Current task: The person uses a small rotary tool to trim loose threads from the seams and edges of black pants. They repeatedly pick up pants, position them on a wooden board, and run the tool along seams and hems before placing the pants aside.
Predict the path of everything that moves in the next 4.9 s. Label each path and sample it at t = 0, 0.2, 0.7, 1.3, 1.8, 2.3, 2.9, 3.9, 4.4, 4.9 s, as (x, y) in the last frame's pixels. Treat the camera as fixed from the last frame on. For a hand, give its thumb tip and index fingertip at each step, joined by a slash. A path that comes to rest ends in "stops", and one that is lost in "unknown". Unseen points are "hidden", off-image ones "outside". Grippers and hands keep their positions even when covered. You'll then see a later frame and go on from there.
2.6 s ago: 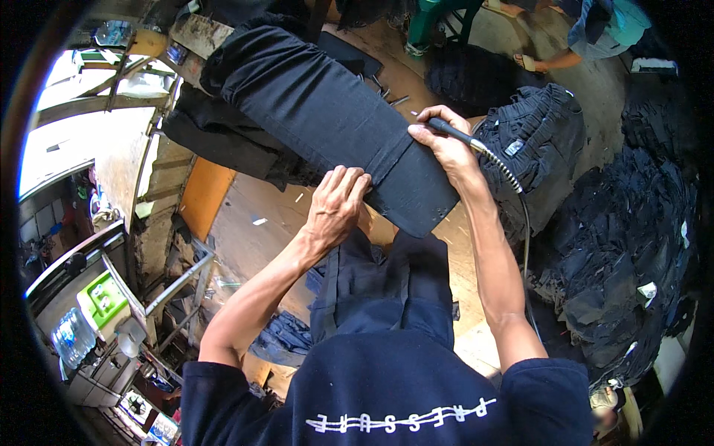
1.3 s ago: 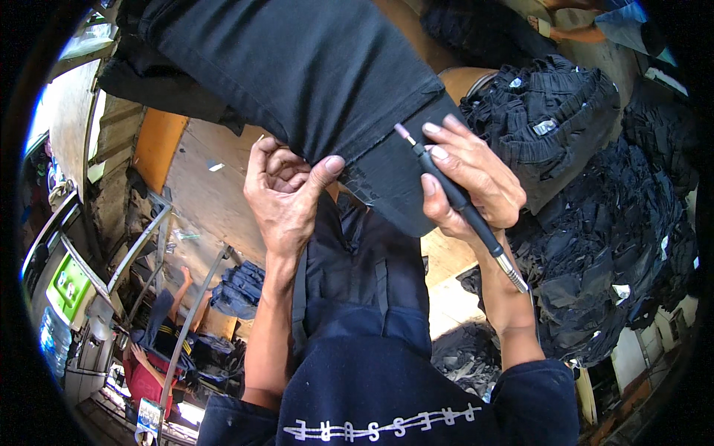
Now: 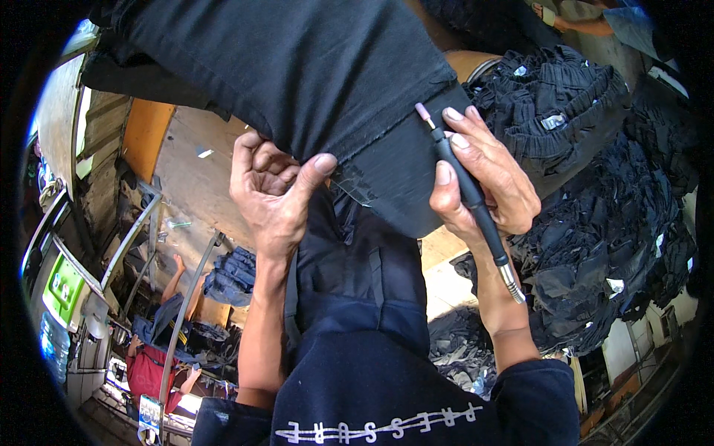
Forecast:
black pen-shaped rotary tool: (469, 190) (470, 187) (475, 182) (456, 197) (470, 187) (486, 108) (493, 170) (529, 307) (509, 297) (493, 331)
black pants: (301, 72) (304, 68) (303, 70) (303, 73) (303, 69) (228, 11) (274, 8) (456, 163) (362, 168) (185, 95)
left hand: (327, 154)/(276, 139) (326, 156)/(275, 138) (327, 157)/(274, 136) (328, 156)/(275, 137) (327, 158)/(274, 138) (186, 88)/(137, 80) unknown
right hand: (441, 158)/(455, 132) (443, 156)/(460, 131) (448, 150)/(468, 124) (439, 169)/(442, 143) (451, 156)/(469, 128) (448, 52)/(471, 46) (498, 124)/(505, 125) (552, 290)/(556, 287) (516, 276)/(522, 275) (507, 295)/(513, 290)

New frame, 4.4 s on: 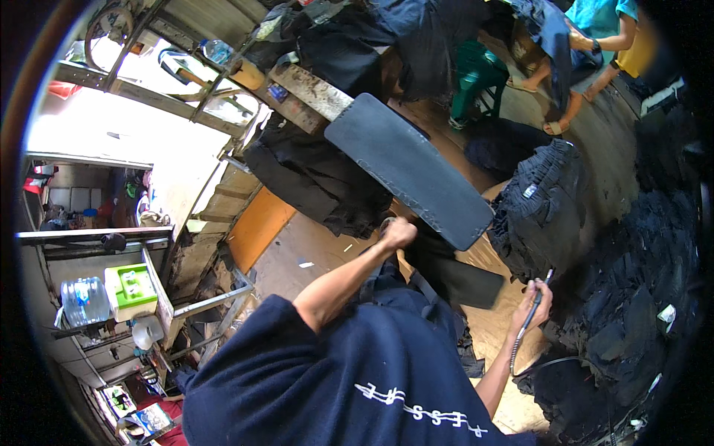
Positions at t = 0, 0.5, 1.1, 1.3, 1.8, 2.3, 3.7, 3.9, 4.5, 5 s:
black pen-shaped rotary tool: (535, 303) (513, 290) (464, 292) (469, 309) (551, 201) (561, 261) (444, 191) (461, 197) (431, 168) (408, 158)
black pants: (435, 265) (333, 195) (291, 156) stops
black pants with white logo: (540, 201) (540, 201) (540, 201) (540, 201) (557, 192) (559, 201) (423, 186) (433, 191) (405, 167) (400, 171)
left hand: (412, 236)/(410, 233) (333, 216)/(330, 211) (256, 153)/(241, 147) (309, 203)/(301, 189) (359, 185)/(363, 180) (535, 195)/(556, 151) (366, 158)/(363, 140) (398, 174)/(383, 158) (388, 149)/(384, 127) (387, 149)/(381, 124)
right hand: (534, 284)/(539, 284) (509, 258)/(514, 260) (457, 267)/(466, 270) (472, 285)/(478, 282) (541, 185)/(559, 191) (556, 245)/(570, 243) (425, 178)/(444, 169) (442, 177)/(457, 173) (409, 156)/(422, 149) (401, 152)/(406, 141)

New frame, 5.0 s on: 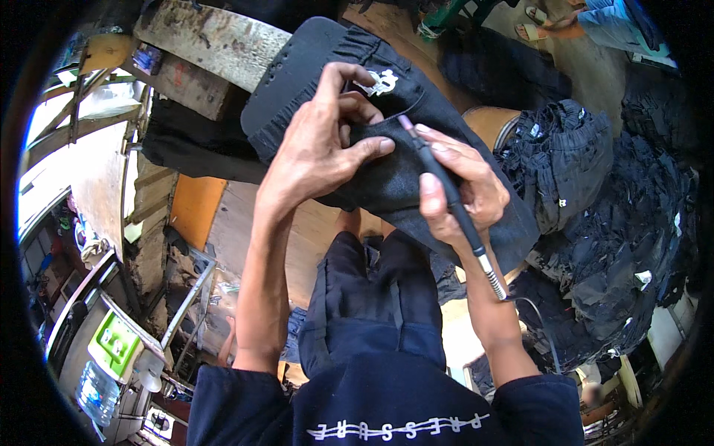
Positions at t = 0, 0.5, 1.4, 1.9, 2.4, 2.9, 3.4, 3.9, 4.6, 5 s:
black pen-shaped rotary tool: (448, 192) (427, 191) (435, 191) (438, 191) (444, 190) (448, 185) (453, 182) (456, 179) (460, 176) (461, 175)
black pants with white logo: (396, 156) (395, 143) (405, 144) (405, 143) (406, 144) (405, 146) stops
left hand: (387, 147)/(368, 89) (380, 149)/(357, 85) (381, 146)/(352, 82) (376, 146)/(349, 82) (376, 148)/(348, 82) (374, 150)/(345, 86) (377, 150)/(346, 86) (378, 152)/(347, 89) (368, 156)/(375, 99) (367, 155)/(373, 93)
right hand: (428, 171)/(440, 147) (410, 173)/(414, 149) (419, 174)/(420, 147) (423, 175)/(425, 147) (427, 171)/(432, 146) (430, 167)/(438, 145) (434, 162)/(443, 140) (437, 157)/(446, 137) (442, 152)/(450, 133) (441, 145)/(448, 132)

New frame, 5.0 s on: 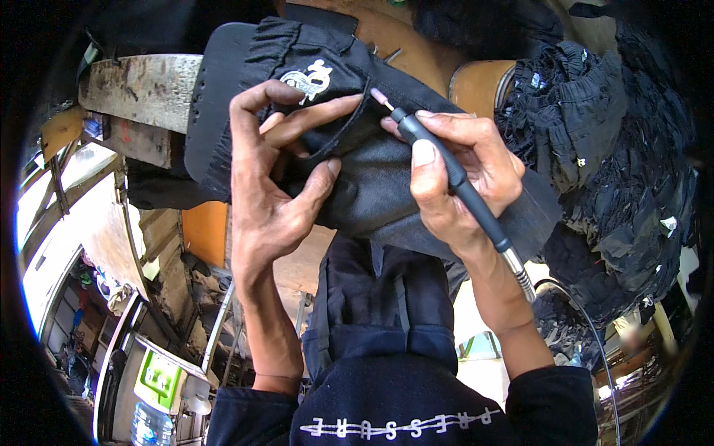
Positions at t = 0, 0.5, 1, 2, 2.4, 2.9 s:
black pen-shaped rotary tool: (452, 175) (538, 207) (400, 69) (368, 140) (358, 130) (380, 146)
black pants with white logo: (379, 151) (411, 162) (322, 130) (294, 150) (289, 141) (295, 144)
left hand: (330, 169)/(313, 94) (347, 160)/(262, 119) (165, 100)/(122, 76) (277, 36)/(193, 0) (271, 27)/outside (268, 26)/outside
right hand: (417, 139)/(424, 119) (519, 160)/(529, 146) (347, 63)/(383, 35) (327, 122)/(319, 92) (327, 116)/(314, 91) (348, 131)/(335, 105)

